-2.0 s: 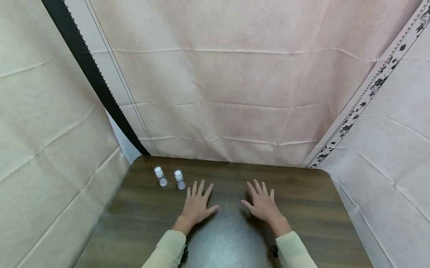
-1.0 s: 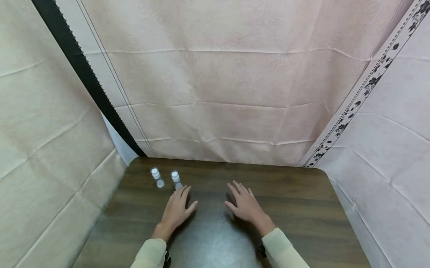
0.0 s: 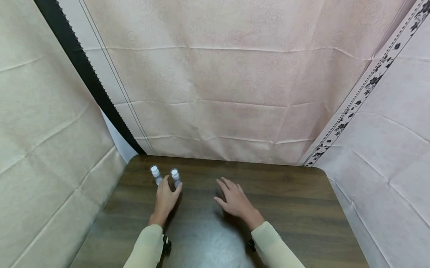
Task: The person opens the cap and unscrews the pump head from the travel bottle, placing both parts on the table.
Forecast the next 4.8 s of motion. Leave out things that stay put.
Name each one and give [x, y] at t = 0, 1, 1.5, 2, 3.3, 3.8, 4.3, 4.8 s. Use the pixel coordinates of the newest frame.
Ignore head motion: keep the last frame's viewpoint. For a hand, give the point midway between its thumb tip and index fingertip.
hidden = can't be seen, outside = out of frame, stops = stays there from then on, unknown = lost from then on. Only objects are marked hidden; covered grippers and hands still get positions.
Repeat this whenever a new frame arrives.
clear plastic travel bottle: [177, 181] [177, 180] [178, 180] [184, 180] [212, 187] [219, 188] [225, 189] [226, 189]
white pump head: [175, 175] [175, 175] [177, 174] [185, 174] [217, 180] [227, 183] [232, 187] [234, 189]
clear plastic cap: [174, 171] [173, 171] [176, 170] [185, 170] [220, 177] [231, 182] [237, 187] [239, 189]
left hand: [173, 180] [177, 178] [179, 178] [186, 178] [215, 185] [222, 187] [225, 188] [227, 189]
right hand: [214, 189] [200, 188] [204, 186] [214, 180] [235, 177] [235, 178] [230, 185] [231, 189]

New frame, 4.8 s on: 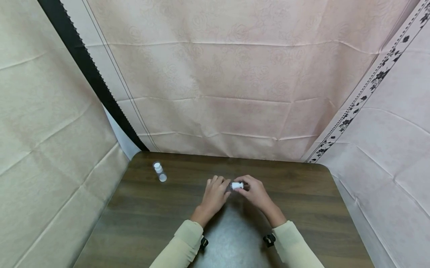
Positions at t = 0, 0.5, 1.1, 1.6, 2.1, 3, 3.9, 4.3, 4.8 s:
clear plastic travel bottle: [229, 186] [230, 186] [231, 190] [229, 191] [225, 189] [220, 186] stops
white pump head: [237, 185] [238, 185] [239, 188] [237, 190] [233, 187] [228, 183] stops
left hand: [229, 186] [229, 186] [231, 189] [230, 192] [226, 190] [221, 186] stops

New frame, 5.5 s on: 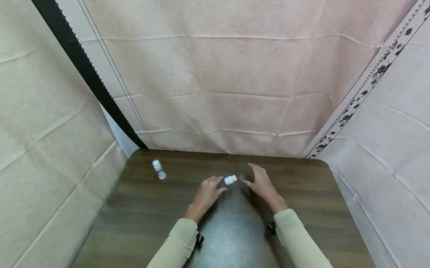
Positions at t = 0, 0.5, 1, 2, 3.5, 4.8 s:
clear plastic travel bottle: [222, 183] [224, 184] [228, 185] [234, 188] stops
white pump head: [230, 179] [232, 180] [236, 182] [243, 188] stops
left hand: [224, 183] [226, 183] [228, 185] [233, 188] stops
right hand: [244, 172] [246, 176] [237, 179] [238, 186] [239, 181] [238, 187]

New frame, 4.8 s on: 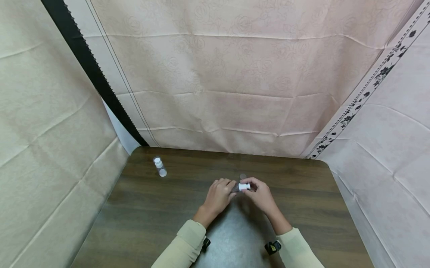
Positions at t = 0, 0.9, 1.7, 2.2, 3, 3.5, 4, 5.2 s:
white pump head: [244, 187] [244, 186] [244, 186] [243, 185] [244, 185] [244, 184] [244, 185] [250, 176]
right hand: [239, 186] [241, 182] [239, 185] [240, 180] [239, 183] [239, 182] [240, 184] [247, 175]

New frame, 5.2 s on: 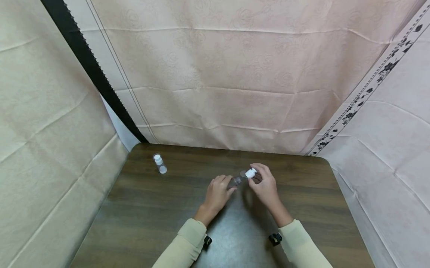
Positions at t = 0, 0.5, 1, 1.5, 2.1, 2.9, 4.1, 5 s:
clear plastic travel bottle: [234, 182] [230, 181] [229, 181] [229, 181] [228, 180] [228, 179] [222, 171] [224, 169]
white pump head: [251, 173] [257, 170] [259, 172] [258, 175] stops
left hand: [233, 183] [230, 182] [228, 181] [228, 181] [227, 181] [227, 180] [224, 170] [226, 168]
right hand: [248, 172] [256, 170] [257, 171] [256, 174] [257, 175] [258, 176] [260, 176] [260, 189]

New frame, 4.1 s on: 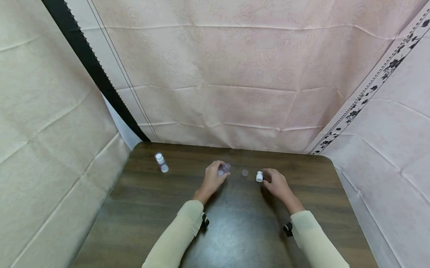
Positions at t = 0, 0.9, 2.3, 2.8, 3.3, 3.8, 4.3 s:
left hand: [226, 169] [228, 167] [216, 166] [201, 166] [182, 171] [167, 172] [158, 169]
right hand: [262, 175] [261, 189] [249, 179] [236, 175] [223, 177] [214, 179] [208, 179]

